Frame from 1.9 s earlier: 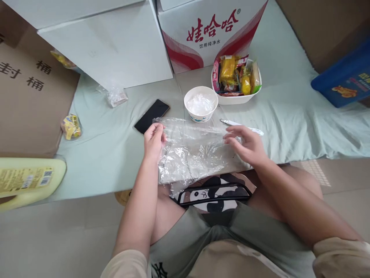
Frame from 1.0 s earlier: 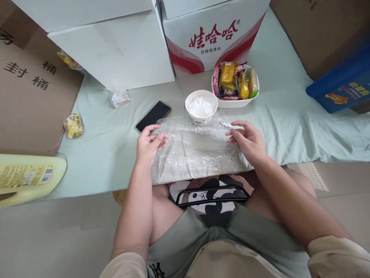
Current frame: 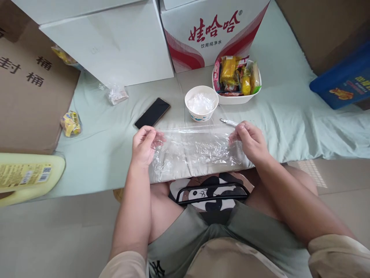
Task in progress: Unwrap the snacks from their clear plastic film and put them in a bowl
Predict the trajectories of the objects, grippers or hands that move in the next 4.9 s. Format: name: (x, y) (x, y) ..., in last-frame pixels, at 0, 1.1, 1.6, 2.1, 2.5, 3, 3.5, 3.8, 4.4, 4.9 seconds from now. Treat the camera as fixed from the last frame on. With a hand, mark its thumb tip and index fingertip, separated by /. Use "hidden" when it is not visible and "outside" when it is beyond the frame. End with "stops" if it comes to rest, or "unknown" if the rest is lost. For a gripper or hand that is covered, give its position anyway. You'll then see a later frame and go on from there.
clear plastic film: (195, 151) (208, 173) (198, 148) (200, 143) (203, 145) (203, 149) (196, 145) (196, 144) (208, 143) (207, 151)
left hand: (158, 129)/(155, 134) (191, 145)/(192, 134) (170, 124)/(173, 117) (199, 142)/(198, 137) (190, 137)/(189, 135) (181, 131)/(188, 139) (189, 138)/(186, 138) (188, 143)/(179, 127) (200, 142)/(197, 138) (182, 140)/(182, 147)
right hand: (238, 123)/(233, 136) (210, 159)/(205, 144) (209, 150)/(213, 152) (212, 142)/(207, 135) (219, 139)/(213, 138) (223, 143)/(216, 132) (212, 155)/(207, 158) (213, 147)/(215, 141) (215, 140)/(217, 136) (227, 136)/(220, 144)

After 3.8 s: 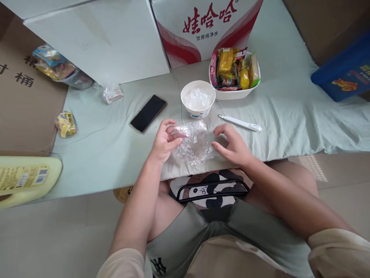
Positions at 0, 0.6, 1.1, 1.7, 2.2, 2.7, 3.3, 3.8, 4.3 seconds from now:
clear plastic film: (193, 142) (205, 140) (203, 149) (202, 132) (201, 143) (179, 128) (192, 92) (203, 99) (202, 97)
left hand: (185, 141)/(174, 125) (197, 140)/(194, 136) (177, 138)/(178, 145) (187, 141)/(185, 139) (199, 145)/(198, 142) (184, 129)/(175, 126) (188, 87)/(183, 75) (200, 107)/(200, 102) (197, 82)/(198, 87)
right hand: (210, 144)/(212, 138) (212, 137)/(215, 133) (224, 132)/(217, 141) (211, 143)/(216, 142) (205, 146)/(210, 133) (212, 136)/(214, 132) (214, 136)/(212, 130) (222, 132)/(220, 129) (225, 129)/(224, 127)

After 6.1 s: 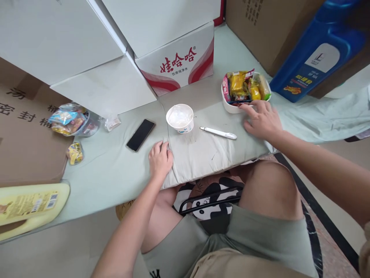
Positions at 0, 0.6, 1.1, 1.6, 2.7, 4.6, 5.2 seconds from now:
white bowl of snacks: (246, 91) (246, 75) (224, 46) stops
clear plastic bowl: (79, 123) (79, 123) (79, 123) (79, 123) (81, 123) (79, 99) (158, 112)
blue snack packets: (62, 117) (62, 117) (62, 117) (62, 117) (66, 118) (123, 137) (123, 137)
left hand: (168, 151)/(170, 143) (167, 151)/(168, 144) (168, 152)/(169, 144) (169, 153)/(170, 145) (89, 136)/(81, 125) (64, 106)/(54, 110) (167, 123)/(172, 120)
right hand: (245, 121)/(240, 107) (235, 103)/(241, 93) (228, 90)/(236, 84) (220, 144)/(226, 149) (182, 161)/(179, 157) (183, 162)/(181, 157) (186, 149)/(181, 138)

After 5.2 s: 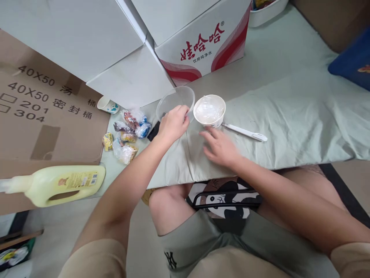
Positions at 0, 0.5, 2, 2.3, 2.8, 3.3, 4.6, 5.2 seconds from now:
clear plastic bowl: (176, 106) (188, 98) stops
white paper bowl with teal pattern: (209, 112) (228, 89) stops
white utility knife: (245, 132) (245, 132) (245, 132) (245, 132) (245, 132) (245, 132) (216, 145) (234, 126)
blue snack packets: (143, 130) (143, 130) (134, 139) (181, 137) (201, 142) (199, 139) (189, 130) (194, 136)
clear plastic film: (143, 128) (143, 128) (134, 139) (181, 137) (202, 142) (201, 140) (190, 129) (194, 135)
left hand: (185, 118)/(189, 115) (197, 122)/(199, 104) (129, 140)/(128, 142) (178, 136)/(181, 143) (191, 142)/(197, 141) (203, 146)/(202, 131) (196, 139)/(184, 128) (200, 145)/(185, 128)
right hand: (204, 147)/(199, 134) (212, 137)/(208, 130) (205, 146)/(202, 142) (202, 141)/(198, 130) (205, 137)/(206, 131) (203, 153)/(203, 127) (210, 143)/(209, 145) (233, 128)/(232, 126)

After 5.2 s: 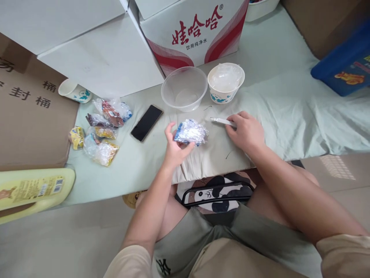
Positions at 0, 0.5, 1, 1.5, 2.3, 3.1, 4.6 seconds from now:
blue snack packets: (190, 133) (192, 139) (201, 142) (201, 133) (201, 142) (199, 142) (219, 131)
clear plastic film: (191, 132) (192, 137) (192, 141) (195, 133) (192, 146) (193, 151) (190, 155)
left hand: (196, 143)/(178, 123) (193, 143)/(189, 135) (174, 135)/(167, 130) (161, 134)/(156, 128) (164, 152)/(169, 156) (174, 130)/(175, 139) (176, 141)/(169, 142)
right hand: (228, 125)/(226, 123) (214, 135)/(209, 128) (217, 136)/(209, 136) (236, 124)/(227, 124) (222, 145)/(216, 155) (214, 143)/(209, 144) (216, 135)/(215, 131)

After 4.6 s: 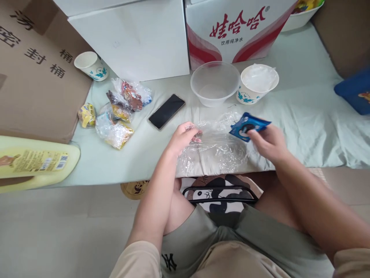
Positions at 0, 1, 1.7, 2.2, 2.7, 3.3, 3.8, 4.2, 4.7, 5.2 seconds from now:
blue snack packets: (249, 127) (207, 92) (212, 95) stops
clear plastic film: (213, 147) (210, 144) (213, 147) (212, 146) (212, 145) (208, 140) (206, 144) (210, 152) (213, 154) (217, 158)
left hand: (200, 131)/(193, 131) (198, 129)/(193, 130) (198, 130)/(194, 131) (198, 130)/(194, 131) (198, 125)/(192, 128) (184, 107)/(180, 113) (186, 113)/(182, 115) (194, 127)/(188, 125) (194, 127)/(193, 125) (213, 149)/(210, 145)
right hand: (247, 129)/(243, 127) (196, 91)/(207, 89) (211, 96)/(219, 94) (209, 81)/(222, 93) (222, 97)/(211, 94) (229, 155)/(216, 144) (229, 154)/(217, 144) (230, 158)/(219, 151) (230, 161)/(227, 166) (226, 160)/(216, 150)

